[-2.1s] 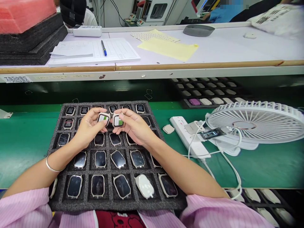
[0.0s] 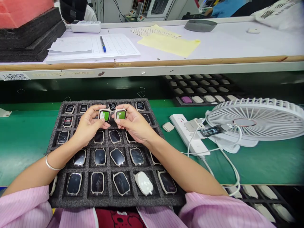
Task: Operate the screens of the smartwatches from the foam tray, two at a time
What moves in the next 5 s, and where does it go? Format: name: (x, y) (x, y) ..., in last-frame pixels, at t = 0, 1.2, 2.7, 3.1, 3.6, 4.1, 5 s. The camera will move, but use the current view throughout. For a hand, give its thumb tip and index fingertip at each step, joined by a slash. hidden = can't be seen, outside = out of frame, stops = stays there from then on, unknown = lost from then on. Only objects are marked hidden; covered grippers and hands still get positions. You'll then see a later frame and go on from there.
silver square smartwatch: (105, 115) (106, 114) (101, 118) (100, 114) (99, 118) (97, 121) hidden
silver square smartwatch: (121, 115) (120, 115) (119, 116) (118, 114) (113, 120) hidden hidden
silver square smartwatch: hidden hidden hidden hidden (128, 119) (134, 120) (95, 115)
silver square smartwatch: (146, 118) (146, 118) (146, 118) (146, 118) (146, 118) (145, 118) (103, 117)
left hand: (107, 120)/(105, 108) (106, 120)/(105, 106) (109, 119)/(104, 112) (104, 123)/(102, 111) (113, 121)/(113, 114) (131, 123)/(132, 119) (102, 119)/(100, 110)
right hand: (114, 121)/(117, 109) (119, 122)/(117, 108) (119, 114)/(115, 109) (116, 123)/(113, 107) (132, 107)/(130, 104) (140, 118)/(141, 116) (108, 120)/(105, 110)

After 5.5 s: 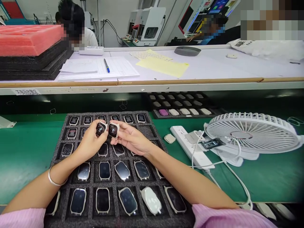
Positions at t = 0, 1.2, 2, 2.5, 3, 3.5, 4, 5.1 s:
silver square smartwatch: (100, 129) (100, 128) (100, 129) (101, 129) (101, 129) (105, 129) (107, 131) (108, 130)
silver square smartwatch: (113, 130) (117, 130) (117, 131) (117, 131) (117, 131) (122, 129) stops
left hand: (106, 132)/(105, 123) (106, 131)/(103, 121) (107, 133)/(104, 122) (108, 132)/(105, 122) (109, 133)/(106, 123) (105, 122)/(105, 119) (107, 130)/(106, 124) (111, 134)/(108, 124)
right hand: (117, 133)/(111, 123) (119, 132)/(112, 122) (121, 133)/(112, 123) (120, 134)/(112, 124) (121, 134)/(113, 123) (120, 122)/(117, 122) (118, 134)/(115, 123) (118, 135)/(116, 123)

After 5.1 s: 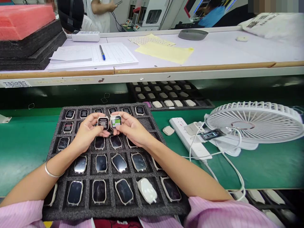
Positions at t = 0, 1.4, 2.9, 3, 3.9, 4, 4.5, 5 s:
silver square smartwatch: (103, 124) (104, 125) (95, 168) (98, 135) (102, 122) stops
silver square smartwatch: (116, 122) (117, 123) (145, 162) (152, 171) (117, 122) stops
left hand: (106, 127)/(103, 117) (105, 126)/(105, 119) (110, 205)/(108, 128) (110, 151)/(105, 114) (109, 126)/(103, 112) (107, 123)/(103, 110) (99, 114)/(102, 114) (98, 114)/(103, 114)

